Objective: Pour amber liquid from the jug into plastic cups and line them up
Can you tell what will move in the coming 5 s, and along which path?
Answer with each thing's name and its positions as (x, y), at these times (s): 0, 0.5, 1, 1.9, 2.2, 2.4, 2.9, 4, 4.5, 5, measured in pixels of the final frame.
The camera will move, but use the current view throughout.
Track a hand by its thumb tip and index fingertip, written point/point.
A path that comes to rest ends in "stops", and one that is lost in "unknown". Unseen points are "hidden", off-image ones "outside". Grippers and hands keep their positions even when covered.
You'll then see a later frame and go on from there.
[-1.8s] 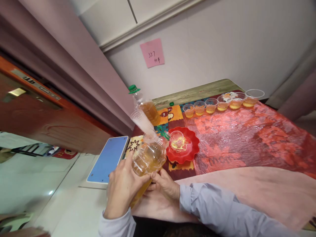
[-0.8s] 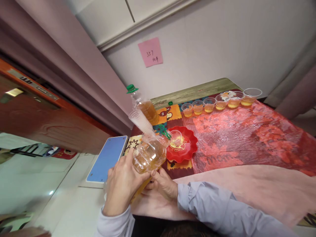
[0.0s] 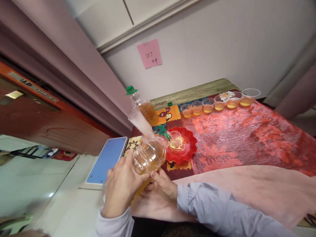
open plastic jug with green handle: (145, 163) (145, 163) (145, 163) (145, 163) (145, 163) (145, 163) (145, 163) (145, 163) (140, 157) (136, 160)
left hand: (148, 168)/(136, 154) (149, 168)/(136, 153) (148, 168)/(136, 153) (149, 168)/(136, 153) (149, 168)/(136, 154) (149, 168)/(136, 154) (149, 168)/(136, 154) (149, 168)/(136, 153) (145, 168)/(127, 153) unknown
right hand: (151, 173)/(146, 165) (151, 172)/(146, 165) (150, 172)/(145, 165) (151, 173)/(144, 166) (150, 172)/(145, 165) (150, 173)/(145, 166) (151, 172)/(146, 165) (151, 172)/(146, 165) (149, 173)/(149, 153) (145, 174)/(145, 159)

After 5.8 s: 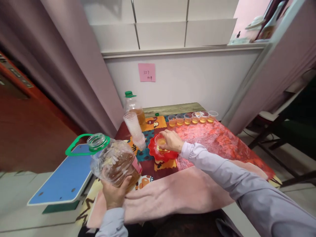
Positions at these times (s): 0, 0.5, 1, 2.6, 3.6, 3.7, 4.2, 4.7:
open plastic jug with green handle: (117, 165) (113, 165) (108, 167) (122, 164) (119, 163) stops
clear plastic cup: (161, 142) (209, 123) (218, 121) (220, 123) stops
clear plastic cup: hidden hidden hidden (140, 144) (164, 146) (164, 146) (165, 145) (165, 143)
right hand: (159, 146)/(160, 135) (204, 122)/(209, 120) (214, 120)/(222, 117) (144, 143)/(144, 145) (167, 146)/(169, 147) (167, 147)/(166, 147) (166, 147)/(168, 134) (165, 146)/(168, 134)

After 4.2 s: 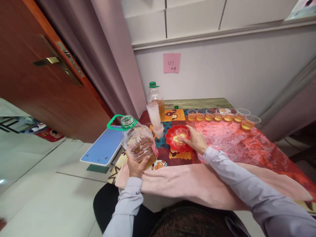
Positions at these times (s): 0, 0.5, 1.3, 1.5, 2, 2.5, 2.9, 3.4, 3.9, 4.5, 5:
open plastic jug with green handle: (139, 144) (138, 144) (137, 145) (138, 145) (144, 143) (150, 148) (152, 146) (152, 145) (155, 143) stops
left hand: (148, 155)/(131, 144) (148, 155)/(131, 144) (148, 155)/(131, 144) (147, 156)/(131, 144) (150, 152)/(132, 140) (153, 155)/(140, 137) (154, 154)/(144, 135) (154, 153)/(146, 134) (155, 149)/(149, 132) stops
right hand: (182, 138)/(186, 126) (181, 137)/(185, 126) (181, 134)/(188, 123) (172, 143)/(172, 133) (154, 154)/(156, 136) (158, 151)/(156, 144) (159, 150)/(156, 146) (160, 150)/(156, 146) (162, 147)/(157, 145) stops

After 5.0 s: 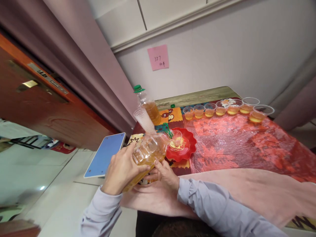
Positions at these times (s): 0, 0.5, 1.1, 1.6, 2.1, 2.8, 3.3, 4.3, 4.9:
open plastic jug with green handle: (147, 157) (147, 156) (147, 156) (146, 156) (146, 157) (132, 158) (127, 163) (125, 161) hidden
clear plastic cup: (177, 139) (177, 139) (177, 139) (177, 139) (177, 139) (177, 139) (177, 139) (186, 123) (241, 112)
left hand: (146, 163)/(138, 143) (146, 162)/(139, 144) (146, 162)/(139, 145) (147, 162)/(139, 142) (147, 162)/(139, 142) (139, 165)/(120, 157) (136, 171)/(119, 162) (137, 168)/(120, 160) unknown
right hand: (154, 161)/(150, 157) (154, 160)/(150, 156) (154, 160)/(150, 156) (154, 160)/(150, 156) (154, 160)/(150, 156) (151, 168)/(151, 155) (154, 156)/(155, 155) (182, 127)/(189, 120) (234, 112)/(247, 107)

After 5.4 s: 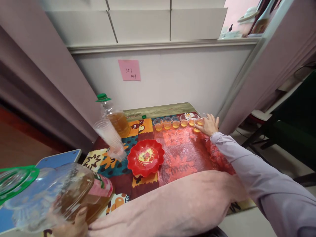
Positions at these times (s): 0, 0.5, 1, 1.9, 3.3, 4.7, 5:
open plastic jug with green handle: hidden (67, 197) (78, 193) (82, 192) (73, 197) (77, 193) (77, 194)
clear plastic cup: hidden hidden hidden (117, 156) (147, 155) stops
right hand: (194, 125)/(202, 120) (196, 126)/(202, 121) (147, 141)/(147, 141) (121, 157)/(123, 158) (151, 155)/(156, 142) (162, 150)/(162, 144) (160, 150)/(163, 143)

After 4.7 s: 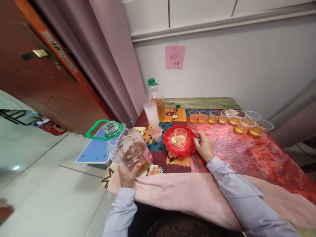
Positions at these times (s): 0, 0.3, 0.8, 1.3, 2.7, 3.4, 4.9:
open plastic jug with green handle: (129, 150) (129, 150) (130, 150) (130, 150) (131, 150) (131, 151) (145, 156)
left hand: (140, 162)/(123, 150) (140, 162)/(123, 150) (140, 162)/(122, 150) (140, 162)/(122, 150) (140, 162)/(122, 150) (140, 164)/(122, 152) (144, 167)/(132, 144)
right hand: (195, 138)/(195, 133) (194, 137)/(196, 132) (199, 134)/(203, 127) (198, 135)/(202, 128) (172, 156)/(170, 147) (173, 157)/(171, 148) (160, 158)/(160, 143)

